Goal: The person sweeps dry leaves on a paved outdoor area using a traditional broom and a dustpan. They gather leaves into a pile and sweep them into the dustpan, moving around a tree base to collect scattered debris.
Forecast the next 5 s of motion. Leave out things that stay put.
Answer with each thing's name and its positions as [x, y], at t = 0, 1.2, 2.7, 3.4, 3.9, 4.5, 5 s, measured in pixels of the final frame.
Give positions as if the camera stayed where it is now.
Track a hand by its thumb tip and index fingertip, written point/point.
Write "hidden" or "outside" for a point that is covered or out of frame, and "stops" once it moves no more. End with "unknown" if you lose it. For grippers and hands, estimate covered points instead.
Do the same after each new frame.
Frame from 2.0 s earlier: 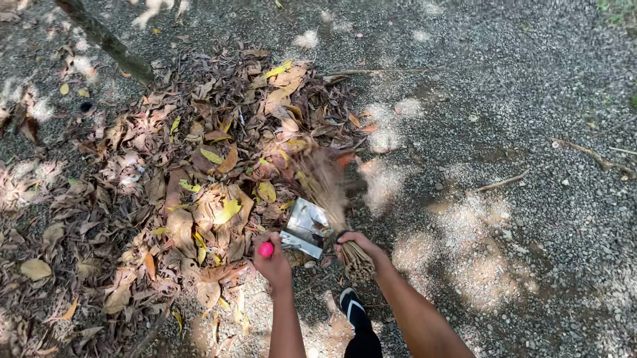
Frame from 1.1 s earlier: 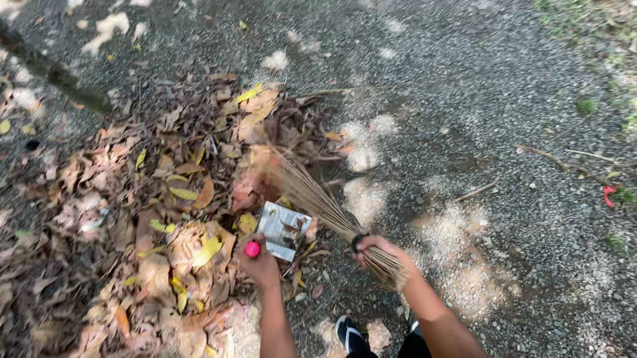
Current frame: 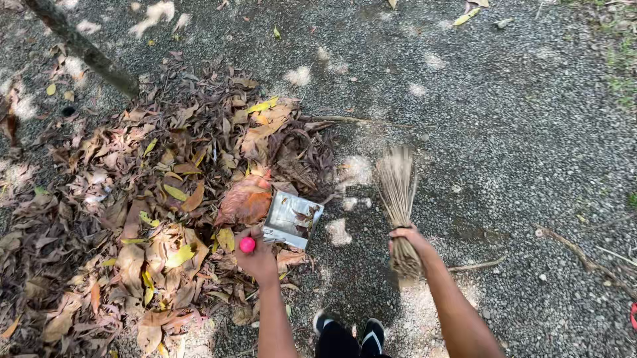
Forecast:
straw stick broom: [399, 207] [294, 157] [293, 91] [316, 67] [313, 98] [300, 87] [352, 89]
metal dustpan with pink-tipped handle: [292, 220] [277, 167] [267, 101] [315, 102] [324, 128] [328, 114] [406, 111]
pile of dry leaves: [189, 204] [183, 186] [182, 186] [182, 186] [209, 156] [236, 44] [236, 44]
left hand: [268, 233]/[254, 233] [257, 174]/[256, 176] [254, 110]/[254, 118] [310, 115]/[311, 123] [325, 153]/[326, 159] [346, 142]/[348, 144] [430, 126]/[431, 129]
right hand: [386, 232]/[389, 223] [323, 183]/[312, 173] [330, 104]/[320, 96] [355, 74]/[353, 84] [327, 111]/[332, 118] [341, 83]/[334, 89] [376, 72]/[378, 72]

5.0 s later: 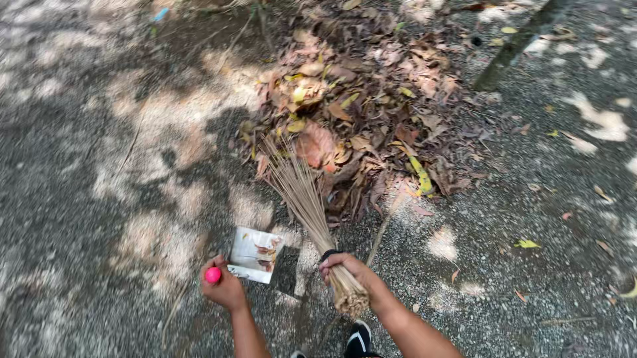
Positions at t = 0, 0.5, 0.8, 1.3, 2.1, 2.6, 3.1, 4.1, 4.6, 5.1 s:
straw stick broom: [314, 224] [343, 241] [373, 201] [386, 173] [343, 192] [313, 197] [303, 205] [343, 233] [350, 181] [391, 192]
metal dustpan with pink-tipped handle: [255, 255] [222, 297] [239, 287] [276, 236] [247, 230] [213, 227] [231, 242] [274, 258] [290, 210] [284, 153]
pile of dry leaves: [358, 114] [355, 125] [358, 122] [360, 115] [350, 112] [327, 109] [322, 107] [349, 111] [342, 103] [334, 89]
left hand: [218, 256]/[219, 259] [181, 317]/[177, 317] [188, 314]/[185, 316] [220, 268]/[220, 269] [209, 249]/[208, 250] [176, 237]/[176, 236] [186, 221]/[187, 227] [239, 263]/[237, 266] [248, 202]/[247, 206] [250, 140]/[248, 145]
right hand: [326, 262]/[326, 265] [350, 246]/[349, 249] [372, 213]/[371, 212] [384, 211]/[384, 207] [346, 228]/[352, 214] [317, 223]/[317, 224] [311, 240]/[312, 243] [356, 252]/[357, 254] [357, 224]/[362, 209] [377, 221]/[384, 214]

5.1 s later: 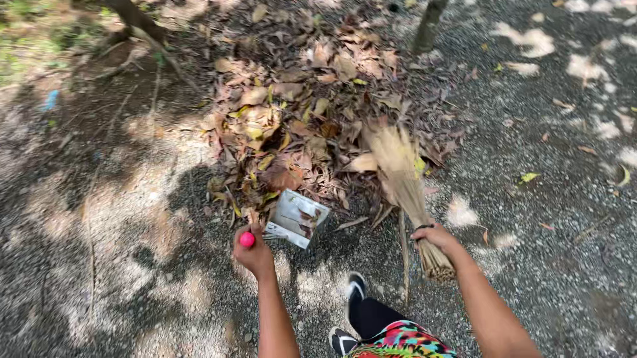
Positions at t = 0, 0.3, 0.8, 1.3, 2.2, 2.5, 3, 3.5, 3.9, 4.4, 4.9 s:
straw stick broom: [411, 201] [391, 195] [367, 150] [421, 155] [402, 138] [420, 125] [364, 156] [471, 162] [359, 137] [460, 132] [402, 135]
metal dustpan with pink-tipped handle: [298, 219] [285, 190] [282, 138] [304, 103] [317, 115] [313, 118] [302, 113] [326, 74] [332, 88] [337, 72] [345, 81]
pile of dry leaves: [309, 124] [306, 113] [294, 90] [302, 70] [309, 54] [308, 76] [307, 67] [311, 63] [314, 57] [327, 26] [334, 47]
left hand: [255, 224]/[254, 228] [247, 196]/[247, 200] [257, 127]/[254, 133] [284, 91]/[281, 95] [314, 94]/[310, 93] [316, 100]/[314, 99] [303, 74]/[301, 74] [321, 42]/[317, 45] [341, 57]/[337, 58] [339, 31]/[340, 26] [352, 51]/[345, 54]
right hand: [413, 237]/[414, 225] [377, 218]/[378, 224] [374, 189]/[373, 192] [407, 190]/[416, 178] [413, 164]/[421, 158] [441, 132]/[447, 133] [378, 177]/[387, 170] [474, 166]/[482, 171] [364, 160]/[370, 153] [465, 148]/[479, 154] [413, 152]/[421, 151]

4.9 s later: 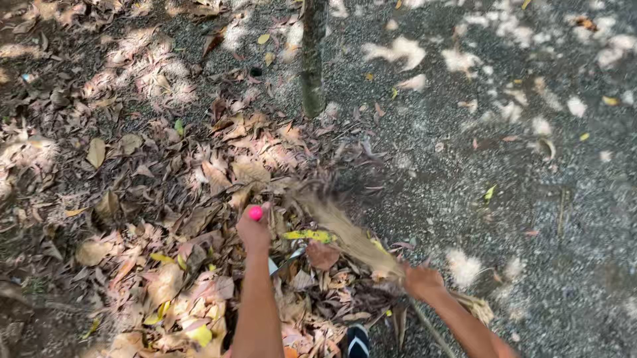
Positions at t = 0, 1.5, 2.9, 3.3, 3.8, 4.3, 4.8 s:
straw stick broom: [378, 259] [287, 340] [432, 338] outside outside outside outside
metal dustpan with pink-tipped handle: [284, 251] [221, 300] [223, 328] [212, 319] [198, 335] [119, 340] [22, 335]
pile of dry leaves: [249, 234] [213, 251] [220, 270] [225, 259] [213, 271] [204, 263] [201, 268]
left hand: [267, 209]/[261, 216] [192, 254]/[188, 259] [211, 309]/[208, 312] [230, 321]/[227, 323] [195, 313]/[192, 308] [113, 289]/[116, 287] [71, 338]/[65, 336]
right hand: [407, 281]/[409, 266] outside/[312, 348] outside outside outside outside outside

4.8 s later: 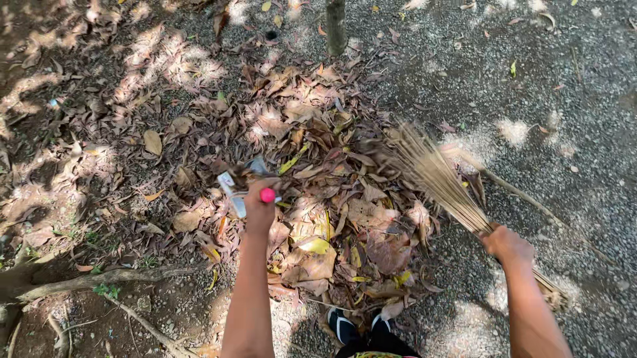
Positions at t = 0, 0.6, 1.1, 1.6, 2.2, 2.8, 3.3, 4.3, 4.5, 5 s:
straw stick broom: [468, 212] [393, 207] [271, 246] [293, 212] [331, 207] [356, 246] [475, 345] [404, 277] [422, 290] [519, 268]
metal dustpan with pink-tipped handle: [245, 187] [269, 190] [187, 200] [184, 182] [215, 136] [236, 145] [301, 232] [352, 238] [355, 227] [388, 225]
pile of dry leaves: [304, 184] [302, 190] [305, 187] [293, 183] [286, 186] [287, 188] [287, 188] [302, 177] [304, 179] [352, 196]
left hand: [278, 186]/[276, 181] [254, 175]/[252, 169] [213, 192]/[210, 183] [209, 167]/[210, 162] [277, 224]/[289, 225] [301, 242]/[309, 243] [264, 167]/[258, 169] [330, 182]/[323, 185] [342, 171]/[334, 175] [340, 194]/[335, 191]
right hand: [479, 233]/[489, 230] [419, 230]/[424, 218] [291, 267]/[301, 268] [310, 233]/[313, 222] [349, 233]/[351, 228] [358, 281]/[376, 270] outside [409, 310]/[418, 304] [438, 321]/[445, 313] [523, 282]/[527, 279]

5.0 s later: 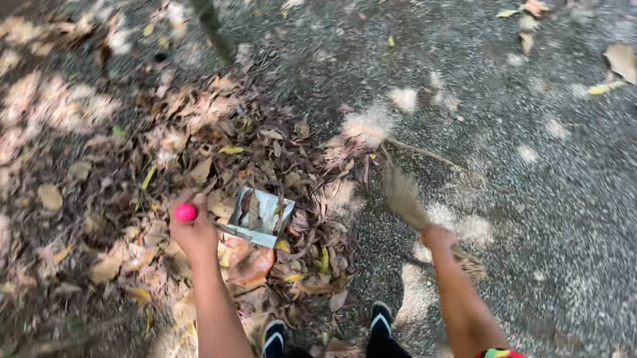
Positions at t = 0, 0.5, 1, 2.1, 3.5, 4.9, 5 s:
straw stick broom: [420, 221] [427, 220] [355, 219] [428, 141] [437, 215] [382, 232] [388, 222]
metal dustpan with pink-tipped handle: [261, 217] [292, 226] [259, 243] [283, 234] [290, 248] [304, 261] [312, 256]
pile of dry leaves: [214, 199] [233, 192] [205, 205] [218, 204] [218, 204] [211, 216] [215, 212]
left hand: [199, 200]/[194, 198] [216, 232]/[219, 239] [199, 252]/[198, 257] [218, 247]/[218, 252] [246, 263]/[243, 265] [258, 256]/[257, 257] [268, 245]/[265, 246]
right hand: [424, 232]/[429, 228] [456, 230]/[456, 218] [374, 228]/[377, 226] [443, 152]/[449, 147] [444, 223]/[448, 223] [414, 241]/[416, 236] [420, 235]/[418, 223]

